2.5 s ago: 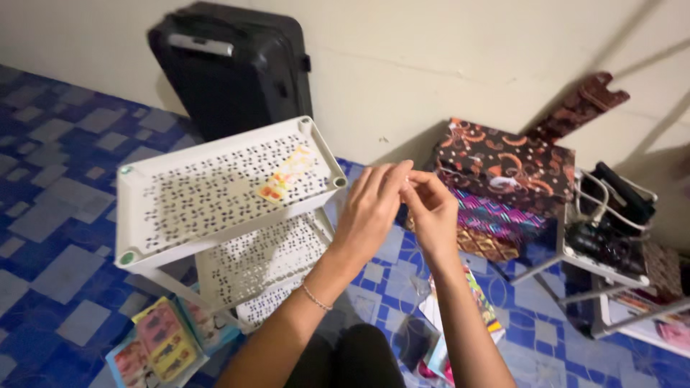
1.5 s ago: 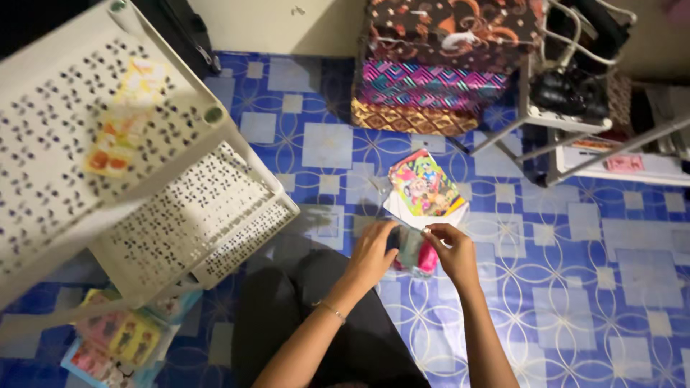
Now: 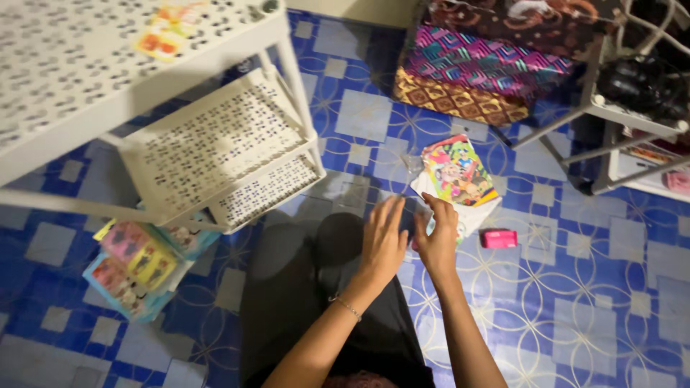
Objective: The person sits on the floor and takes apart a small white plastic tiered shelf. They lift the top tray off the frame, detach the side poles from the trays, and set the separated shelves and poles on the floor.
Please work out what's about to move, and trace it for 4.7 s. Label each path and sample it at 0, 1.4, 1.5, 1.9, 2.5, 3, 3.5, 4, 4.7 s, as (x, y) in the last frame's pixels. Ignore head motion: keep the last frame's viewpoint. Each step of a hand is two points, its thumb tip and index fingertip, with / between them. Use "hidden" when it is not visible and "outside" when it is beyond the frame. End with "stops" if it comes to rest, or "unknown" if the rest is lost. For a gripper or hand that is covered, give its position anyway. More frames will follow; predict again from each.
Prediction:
white perforated plastic tray: (92, 65) (182, 101) (183, 104) (175, 105) (143, 64) (147, 70) stops
white tiered shelf frame with poles: (216, 151) (251, 197) (260, 200) (257, 197) (240, 172) (229, 164) stops
yellow and orange sticker sheet: (172, 27) (271, 110) (278, 122) (283, 111) (398, 50) (353, 154) (310, 210) (336, 228) (347, 226)
left hand: (406, 233)/(400, 199) (113, 232)/(109, 206) (114, 230)/(110, 209) (118, 231)/(115, 209) (136, 169)/(114, 148) (255, 243)/(189, 178) (233, 276)/(209, 221) (277, 296)/(269, 263) (289, 283)/(290, 240)
right hand: (418, 214)/(425, 194) (216, 138)/(170, 89) (228, 148)/(186, 85) (234, 143)/(230, 108) (374, 84)/(345, 83) (341, 195)/(319, 190) (325, 256)/(326, 230) (356, 241)/(359, 194) (334, 261)/(335, 233)

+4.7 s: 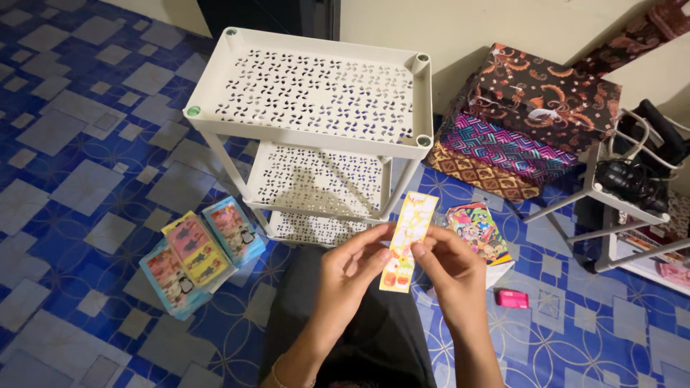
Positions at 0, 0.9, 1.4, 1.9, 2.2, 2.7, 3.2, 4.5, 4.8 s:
yellow and orange sticker sheet: (408, 241) (417, 240) (445, 269) (466, 283) (465, 285) (465, 282) hidden hidden hidden
left hand: (388, 255)/(389, 227) (408, 251)/(412, 212) (435, 276)/(447, 245) (446, 284)/(462, 256) (440, 288)/(455, 263) (442, 288)/(456, 260) (442, 280)/(453, 257) (436, 261)/(435, 254) (426, 267)/(422, 262)
right hand: (417, 249)/(418, 230) (422, 269)/(436, 233) (443, 289)/(455, 267) (465, 296)/(475, 279) (462, 300)/(473, 286) (460, 297)/(476, 285) (451, 279)/(462, 264) (447, 279)/(460, 269) (437, 277)/(447, 266)

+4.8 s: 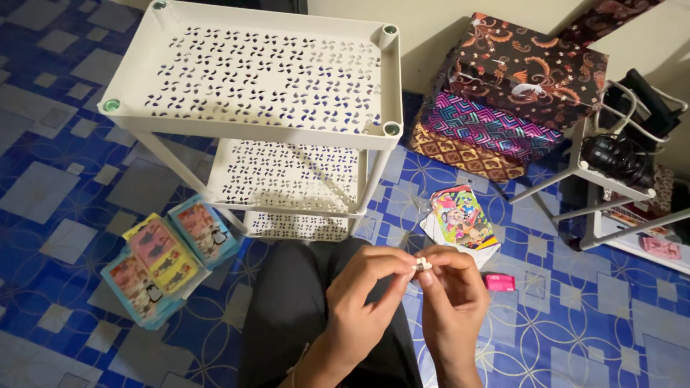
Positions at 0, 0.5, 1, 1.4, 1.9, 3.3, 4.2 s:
tiny white trinket: (422, 264) (412, 261) (414, 258) (418, 257) (424, 253) (402, 261) (382, 256)
left hand: (408, 268)/(402, 264) (402, 264)/(397, 255) (406, 264)/(397, 258) (409, 264)/(400, 256) (411, 259)/(412, 237) (341, 201)/(433, 179) (331, 196)/(409, 173)
right hand: (421, 273)/(431, 261) (415, 274)/(424, 259) (416, 267)/(427, 255) (423, 264)/(432, 253) (427, 268)/(432, 261) (401, 274)/(405, 243) (376, 272)/(384, 236)

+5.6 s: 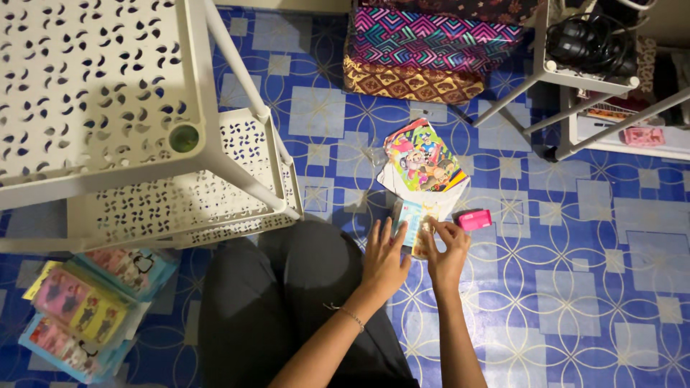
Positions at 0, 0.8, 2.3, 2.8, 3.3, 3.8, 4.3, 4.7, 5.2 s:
white perforated plastic tray: (65, 75) (65, 75) (71, 106) (140, 102) (143, 110) (78, 107) (100, 129) (146, 117) (151, 127)
white tiered shelf frame with poles: (183, 189) (183, 189) (159, 214) (199, 213) (190, 209) (162, 208) (221, 251) (251, 249) (257, 252)
left hand: (409, 258)/(404, 221) (390, 243)/(387, 210) outside (3, 258)/(42, 246) outside/(32, 199) outside (63, 263)/outside (99, 366)/(66, 301) (80, 353)/(60, 347)
right hand: (425, 234)/(432, 220) (421, 231)/(433, 211) (291, 142)/(260, 149) (333, 111)/(306, 91) (311, 177)/(287, 179) (245, 241)/(224, 215) (153, 293)/(137, 282) (165, 272)/(165, 269) (151, 282)/(154, 280)

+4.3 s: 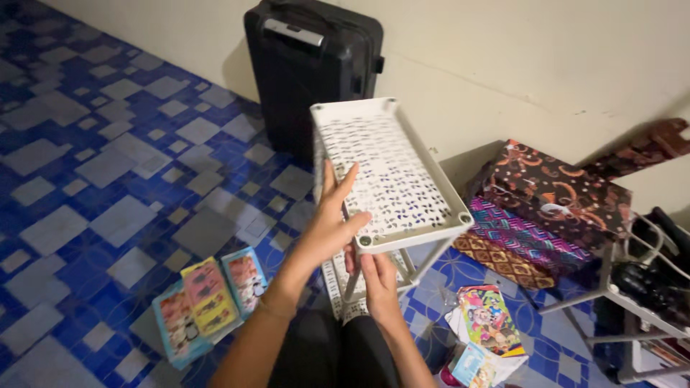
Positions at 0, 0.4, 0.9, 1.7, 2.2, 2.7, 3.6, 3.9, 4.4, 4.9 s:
white perforated plastic tray: (383, 175) (410, 177) (411, 182) (393, 163) (385, 164) (382, 164) (373, 158) (399, 178) (386, 174) (371, 164)
white tiered shelf frame with poles: (367, 269) (386, 277) (389, 280) (363, 257) (358, 257) (342, 256) (383, 235) (381, 245) (363, 243) (356, 237)
left hand: (369, 212)/(357, 161) (379, 254)/(391, 219) (373, 246)/(364, 240) (342, 210)/(346, 202) (397, 246)/(397, 218) (430, 246)/(415, 235) (356, 214)/(353, 218) (321, 164)/(315, 182) (302, 165)/(302, 166) (275, 153)/(283, 140)
right hand: (365, 255)/(348, 250) (361, 253)/(351, 255) (361, 251)/(345, 257) (445, 238)/(408, 241) (417, 244)/(396, 243) (406, 248)/(393, 259) (343, 247)/(337, 233) (330, 250)/(340, 230) (499, 212)/(473, 211) (461, 243)/(436, 241)

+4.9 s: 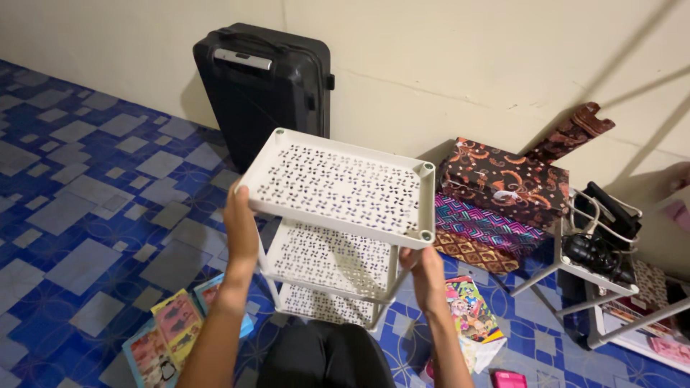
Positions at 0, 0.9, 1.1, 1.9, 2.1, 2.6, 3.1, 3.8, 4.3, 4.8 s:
white perforated plastic tray: (339, 185) (335, 189) (341, 186) (358, 167) (366, 161) (381, 188) (374, 181) (313, 162) (263, 203) (255, 238)
white tiered shelf frame with poles: (332, 259) (308, 261) (309, 260) (334, 257) (343, 259) (341, 275) (344, 267) (331, 264) stops
left hand: (241, 187)/(249, 174) (416, 266)/(407, 253) (413, 261)/(405, 249) (400, 238)/(393, 227) (362, 220)/(358, 216) (325, 242)/(316, 220) (332, 228)/(321, 205) (285, 260)/(266, 254) (270, 320)/(235, 284) (193, 272)/(209, 263)
right hand: (430, 251)/(408, 253) (399, 265)/(383, 271) (404, 263)/(383, 267) (444, 195)/(427, 189) (430, 213)/(411, 210) (384, 265)/(370, 267) (398, 266)/(386, 280) (380, 286)/(405, 266) (327, 275)/(341, 236) (312, 294)/(311, 262)

